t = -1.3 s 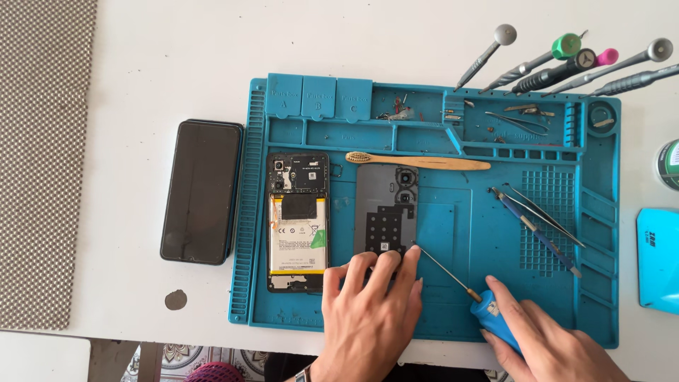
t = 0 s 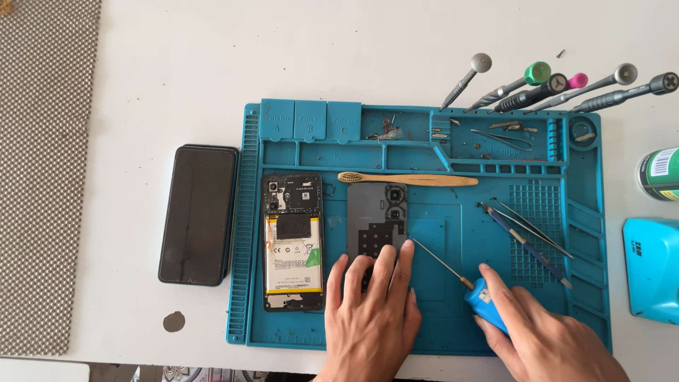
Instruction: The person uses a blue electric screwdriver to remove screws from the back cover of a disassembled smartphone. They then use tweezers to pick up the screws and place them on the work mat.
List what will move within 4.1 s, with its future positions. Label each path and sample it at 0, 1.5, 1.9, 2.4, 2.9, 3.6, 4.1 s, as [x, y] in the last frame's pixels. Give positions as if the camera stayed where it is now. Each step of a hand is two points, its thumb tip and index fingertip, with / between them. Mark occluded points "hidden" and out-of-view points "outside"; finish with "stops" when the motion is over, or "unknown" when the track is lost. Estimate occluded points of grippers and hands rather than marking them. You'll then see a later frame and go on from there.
dark gray phone back cover: [378, 247] [398, 261] [406, 298] [362, 306] [354, 309] [354, 312] [352, 315]
blue electric screwdriver: [484, 299] [478, 283] [457, 307] [455, 314] [462, 310] [445, 313] [441, 318]
left hand: [409, 296]/[406, 245] [427, 295]/[384, 232] [408, 297]/[391, 249] [363, 301]/[351, 260] [371, 284]/[361, 279] [366, 284]/[365, 282] [361, 286]/[367, 291]
right hand: [488, 330]/[490, 264] [469, 312]/[474, 236] [456, 335]/[448, 264] [452, 339]/[447, 277] [457, 336]/[454, 271] [446, 337]/[438, 275] [442, 344]/[432, 278]

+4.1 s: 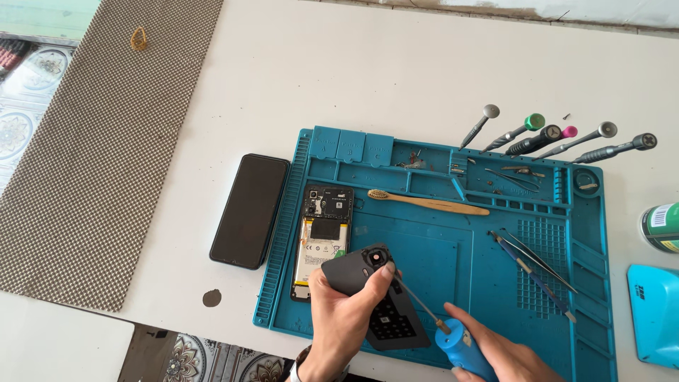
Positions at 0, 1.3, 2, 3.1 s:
dark gray phone back cover: [378, 298] [392, 315] [392, 313] [409, 303]
blue electric screwdriver: [455, 340] [468, 351] [464, 340] [491, 295]
left hand: [389, 269]/[393, 276] [410, 283]/[407, 296] [412, 281]/[411, 296] [405, 282]/[399, 258]
right hand: [455, 364]/[449, 302] [466, 377]/[475, 315] [460, 362]/[474, 307] [485, 317]/[503, 273]

